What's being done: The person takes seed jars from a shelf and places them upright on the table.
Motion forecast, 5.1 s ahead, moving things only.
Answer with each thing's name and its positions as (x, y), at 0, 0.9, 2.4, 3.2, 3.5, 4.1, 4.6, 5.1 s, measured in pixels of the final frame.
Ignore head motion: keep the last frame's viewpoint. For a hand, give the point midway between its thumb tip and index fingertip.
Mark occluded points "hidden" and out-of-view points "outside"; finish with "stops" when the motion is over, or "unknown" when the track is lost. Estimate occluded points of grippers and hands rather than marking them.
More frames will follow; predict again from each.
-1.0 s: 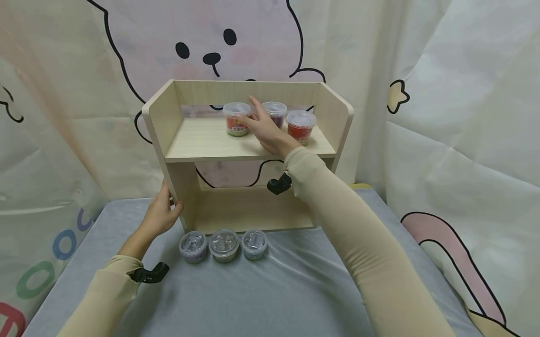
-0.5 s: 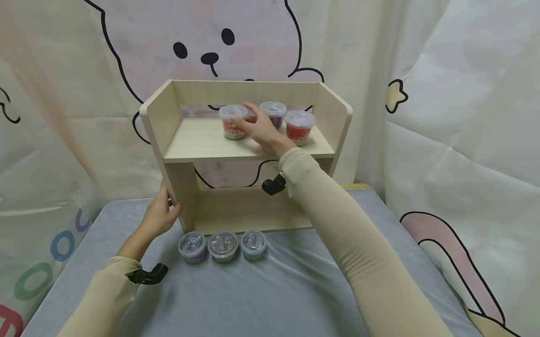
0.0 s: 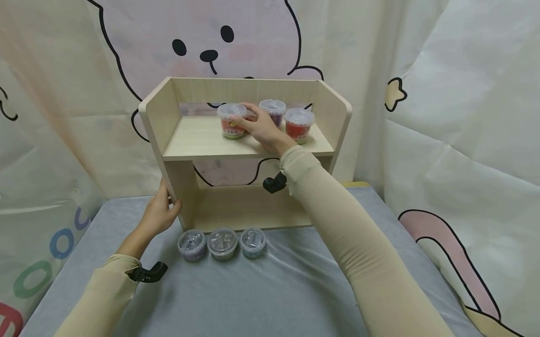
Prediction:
clear seed jar with red label: (232, 121) (241, 129) (271, 185) (279, 204) (280, 212) (280, 230) (280, 236) (279, 239)
right hand: (237, 110) (249, 115) (278, 176) (285, 200) (286, 208) (289, 227) (287, 234) (286, 237)

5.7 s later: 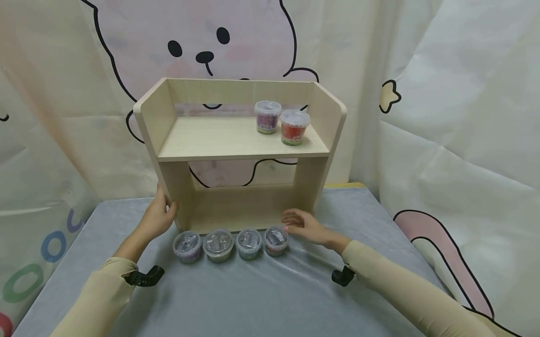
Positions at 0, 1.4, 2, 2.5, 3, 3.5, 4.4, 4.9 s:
right hand: (287, 223) (301, 157) (314, 118) (309, 109) (303, 112) (303, 117) (297, 122) (297, 122)

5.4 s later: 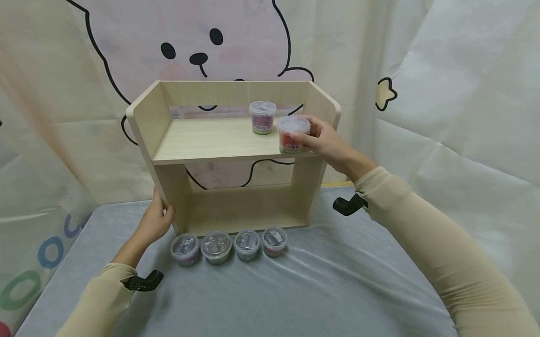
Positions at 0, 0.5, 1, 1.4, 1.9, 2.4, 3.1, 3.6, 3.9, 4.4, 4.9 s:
clear seed jar with orange-red label: (293, 135) (300, 145) (306, 156) (306, 171) (303, 188) (302, 205) (301, 229) (300, 236) stops
right hand: (296, 126) (306, 135) (311, 150) (310, 166) (308, 185) (306, 203) (305, 228) (304, 236) (303, 237) (302, 237) (304, 219)

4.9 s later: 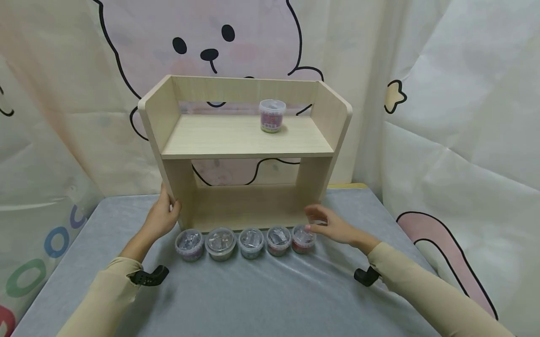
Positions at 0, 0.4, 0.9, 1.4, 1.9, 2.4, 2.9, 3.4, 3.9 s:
right hand: (310, 219) (307, 203) (305, 184) (298, 160) (296, 135) (296, 109) (287, 103) (275, 108) (278, 109)

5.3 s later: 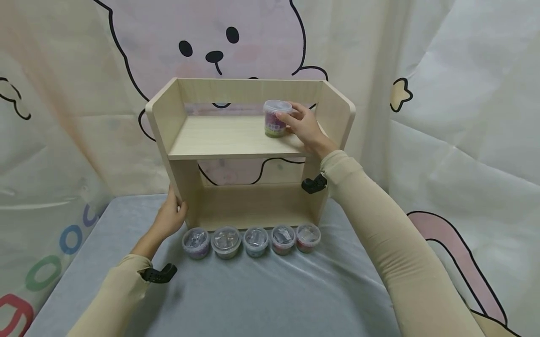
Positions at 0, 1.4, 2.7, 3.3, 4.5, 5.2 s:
clear seed jar with purple label: (277, 119) (288, 131) (301, 165) (309, 187) (328, 211) (334, 223)
right hand: (283, 107) (296, 120) (310, 158) (317, 181) (337, 208) (344, 223)

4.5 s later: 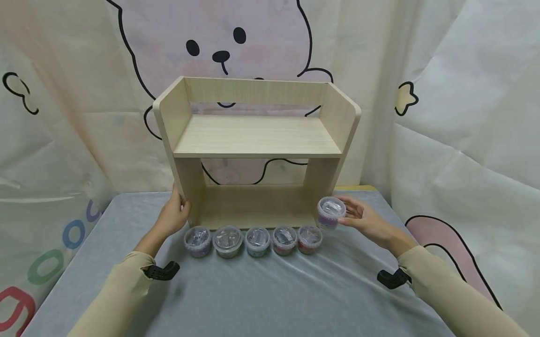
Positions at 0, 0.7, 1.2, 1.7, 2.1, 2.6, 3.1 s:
clear seed jar with purple label: (331, 213) (337, 225) (335, 234) stops
right hand: (340, 210) (346, 225) (345, 233) (345, 235) (344, 237) (345, 237) (350, 227)

